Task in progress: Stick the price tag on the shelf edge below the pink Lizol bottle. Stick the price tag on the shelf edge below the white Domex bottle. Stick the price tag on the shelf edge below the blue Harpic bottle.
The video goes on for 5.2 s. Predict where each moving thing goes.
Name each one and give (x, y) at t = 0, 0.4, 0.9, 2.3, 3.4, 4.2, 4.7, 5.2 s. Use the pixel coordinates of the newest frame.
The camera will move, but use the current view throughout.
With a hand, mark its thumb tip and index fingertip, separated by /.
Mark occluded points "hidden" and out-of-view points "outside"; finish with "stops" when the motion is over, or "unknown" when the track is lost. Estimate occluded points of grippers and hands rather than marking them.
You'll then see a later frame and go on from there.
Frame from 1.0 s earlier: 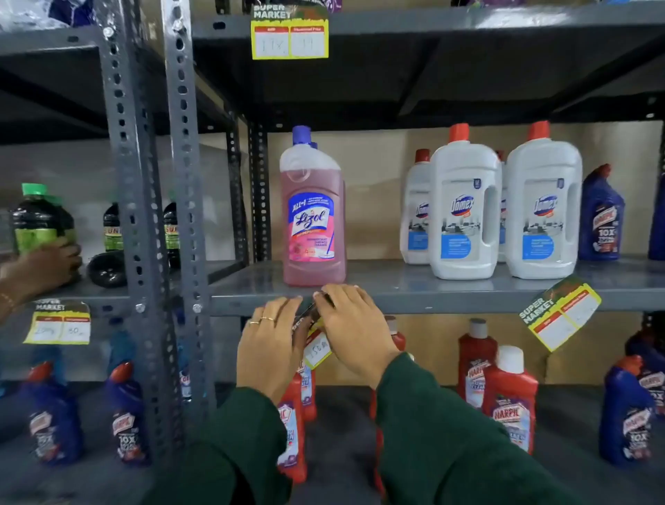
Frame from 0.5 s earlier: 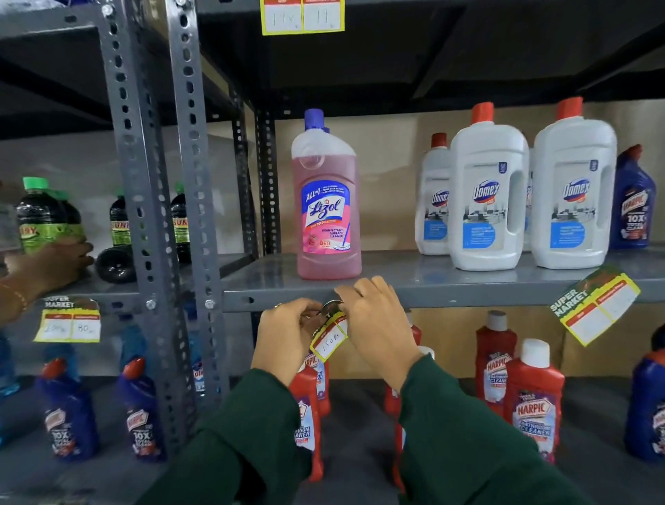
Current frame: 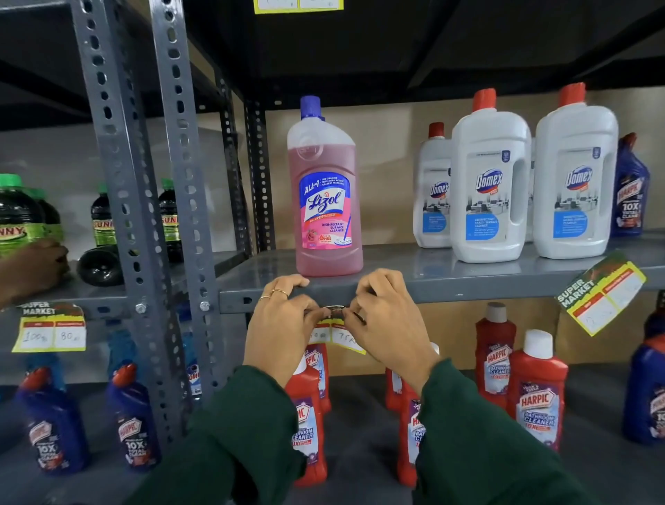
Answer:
yellow supermarket price tag (150/75): (337, 330) (334, 317) (336, 317) (369, 314) (369, 314) hidden hidden hidden
left hand: (318, 314)/(314, 314) (318, 293)/(309, 297) (314, 287)/(315, 280) (573, 295)/(567, 302) (579, 271)/(555, 269) outside outside outside
right hand: (348, 308)/(360, 313) (347, 298)/(359, 300) (341, 291)/(359, 281) (616, 299)/(621, 295) (602, 274)/(606, 274) outside outside outside

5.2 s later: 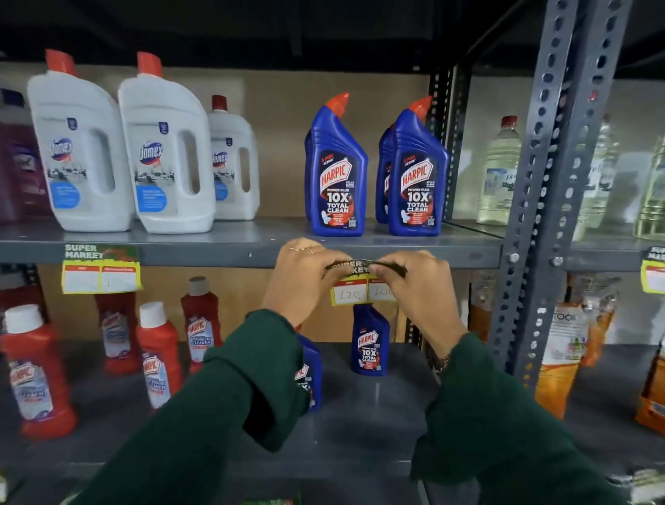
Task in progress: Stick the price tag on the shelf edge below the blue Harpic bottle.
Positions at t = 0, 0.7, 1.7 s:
left hand: (351, 264)/(349, 262) (350, 249)/(335, 260) (336, 241)/(335, 245)
right hand: (374, 264)/(375, 262) (375, 256)/(385, 256) (390, 246)/(387, 239)

